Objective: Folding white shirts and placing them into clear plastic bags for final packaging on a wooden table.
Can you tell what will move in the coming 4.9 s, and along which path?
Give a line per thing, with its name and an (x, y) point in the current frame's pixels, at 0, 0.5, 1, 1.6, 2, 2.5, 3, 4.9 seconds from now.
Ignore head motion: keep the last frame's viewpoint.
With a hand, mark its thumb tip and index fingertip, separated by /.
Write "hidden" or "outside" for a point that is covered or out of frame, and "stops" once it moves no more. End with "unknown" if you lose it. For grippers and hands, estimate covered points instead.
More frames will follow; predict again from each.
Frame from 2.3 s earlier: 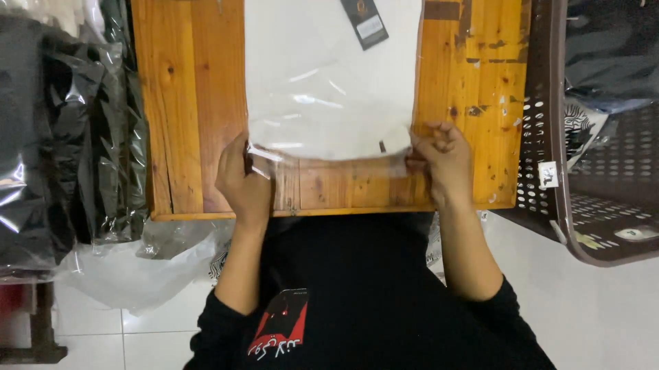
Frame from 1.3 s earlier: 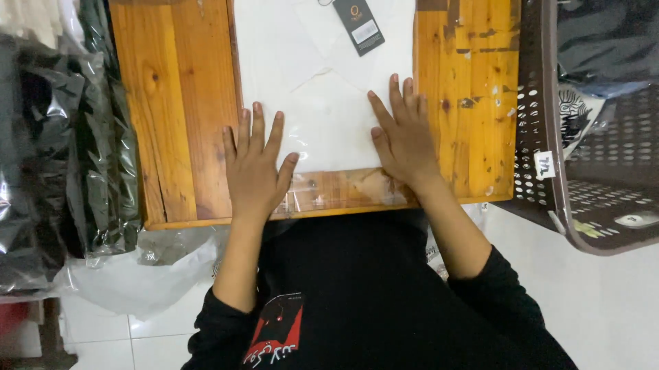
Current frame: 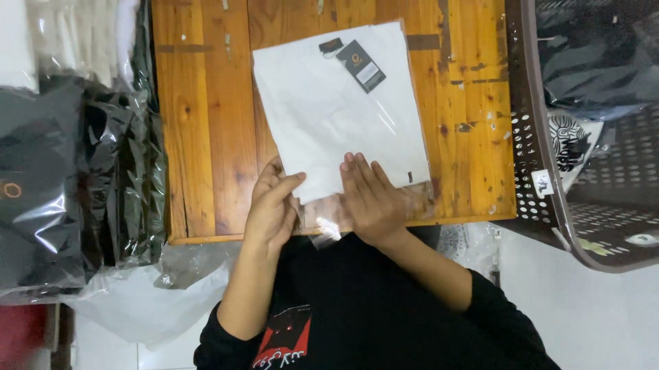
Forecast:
white shirt in clear plastic bag: (342, 113) (310, 160) (339, 101) (328, 103) (339, 114) (346, 126) stops
thin adhesive backing strip: hidden hidden hidden hidden hidden (396, 197) (390, 195) (523, 207)
left hand: (300, 169)/(291, 151) (255, 159)/(276, 146) (339, 95)/(337, 55) (326, 221)/(328, 197) (321, 231)/(327, 212) (332, 236)/(337, 235) (334, 234)/(336, 235) (332, 229)/(337, 242)
right hand: (333, 200)/(335, 168) (339, 234)/(326, 215) (426, 172)/(437, 159) (412, 155)/(415, 126) (410, 163)/(413, 135) (347, 232)/(341, 229) (342, 230)/(339, 233) (588, 262)/(592, 255)

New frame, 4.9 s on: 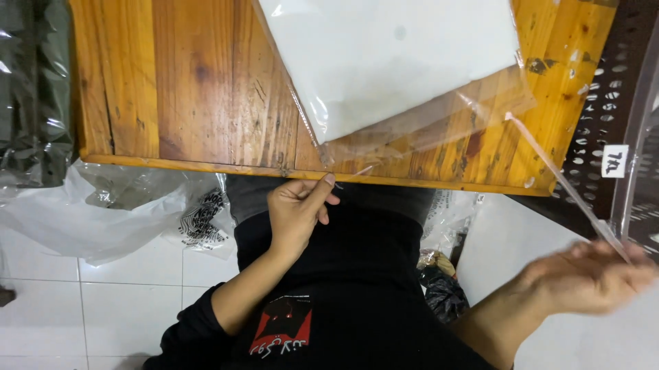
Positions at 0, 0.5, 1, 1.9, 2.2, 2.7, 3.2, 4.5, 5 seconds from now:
white shirt in clear plastic bag: (386, 23) (390, 25) (391, 27) outside outside outside outside outside outside
left hand: (330, 176)/(333, 193) (332, 177)/(336, 187) (334, 193)/(329, 192) (340, 180)/(346, 163) (338, 177)/(343, 162) (343, 177)/(350, 164) (344, 176)/(349, 163) (347, 178)/(351, 162) (345, 181)/(351, 164)

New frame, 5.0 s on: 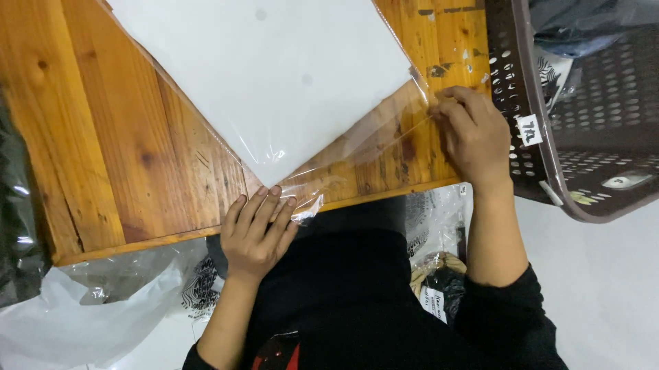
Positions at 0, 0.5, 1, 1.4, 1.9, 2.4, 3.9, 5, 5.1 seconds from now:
left hand: (297, 217)/(297, 200) (297, 215)/(298, 200) (297, 214)/(297, 210) (291, 212)/(291, 212) (295, 212)/(289, 207) (281, 211)/(285, 198) (265, 187)/(268, 183) (276, 179)/(272, 178) (276, 181)/(275, 182)
right hand: (439, 107)/(441, 111) (447, 105)/(435, 101) (438, 106)/(435, 104) (436, 102)/(436, 96) (429, 102)/(431, 105) (424, 110)/(426, 103) (413, 20)/(399, 53) (397, 6)/(400, 51) (397, 7)/(404, 52)

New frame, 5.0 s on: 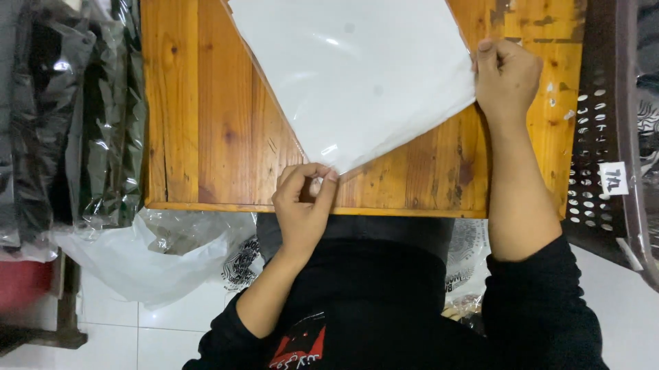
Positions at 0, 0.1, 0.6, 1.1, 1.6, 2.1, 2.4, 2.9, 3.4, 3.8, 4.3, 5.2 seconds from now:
left hand: (331, 173)/(328, 172) (331, 175)/(330, 176) (332, 184)/(334, 177) (344, 187)/(338, 179) (323, 176)/(329, 176) (337, 187)/(329, 181) (323, 173)/(321, 171) (327, 173)/(322, 154) (323, 185)/(308, 164) (374, 170)/(366, 127) (375, 173)/(359, 124) (320, 175)/(268, 121)
right hand: (482, 31)/(477, 75) (482, 32)/(481, 76) (480, 36)/(480, 64) (478, 33)/(478, 56) (489, 38)/(486, 47) (486, 33)/(488, 47) (486, 31)/(488, 43) (478, 26)/(495, 34) (509, 23)/(511, 8) (408, 87)/(415, 43) (397, 65)/(405, 13) (411, 158)/(394, 137)

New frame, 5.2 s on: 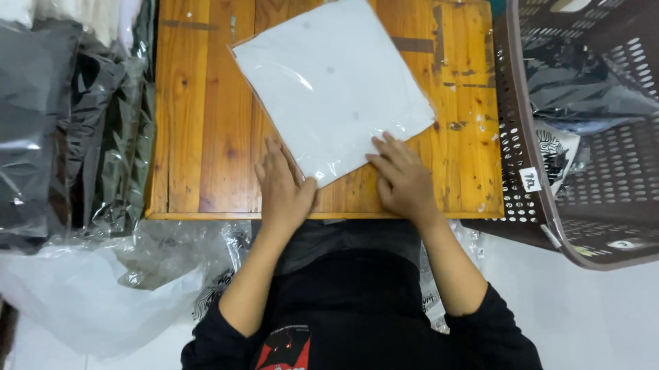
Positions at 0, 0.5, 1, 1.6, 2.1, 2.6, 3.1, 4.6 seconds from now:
white shirt in clear plastic bag: (332, 90) (338, 60) (344, 100) (332, 103) (335, 115) (319, 123) (316, 83) (339, 168)
left hand: (313, 181)/(269, 137) (289, 102)/(284, 100) (278, 90)/(242, 68) (290, 108)/(264, 75) (271, 129)/(253, 116) (250, 133)/(207, 94) (322, 218)/(336, 199) (260, 196)/(258, 172)
right hand: (385, 166)/(371, 149) (367, 147)/(371, 116) (419, 70)/(411, 47) (404, 104)/(415, 76) (401, 119)/(414, 95) (389, 124)/(400, 104) (307, 166)/(301, 131) (405, 203)/(425, 174)

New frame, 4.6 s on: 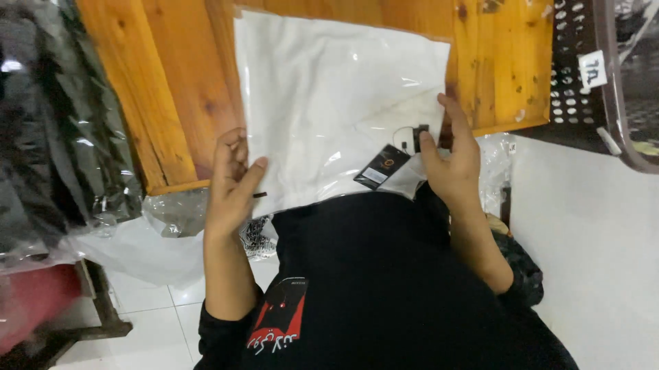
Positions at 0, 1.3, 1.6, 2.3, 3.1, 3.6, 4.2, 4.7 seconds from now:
white shirt in clear plastic bag: (340, 111) outside outside outside outside hidden hidden hidden
left hand: (257, 159)/(247, 132) outside outside outside (180, 123)/(140, 83) (186, 99)/(153, 67) (223, 49)/(207, 32) (388, 13)/(384, 7)
right hand: (425, 135)/(449, 95) outside outside outside (490, 28)/outside (513, 37)/outside (640, 12)/(626, 15) (565, 22)/outside

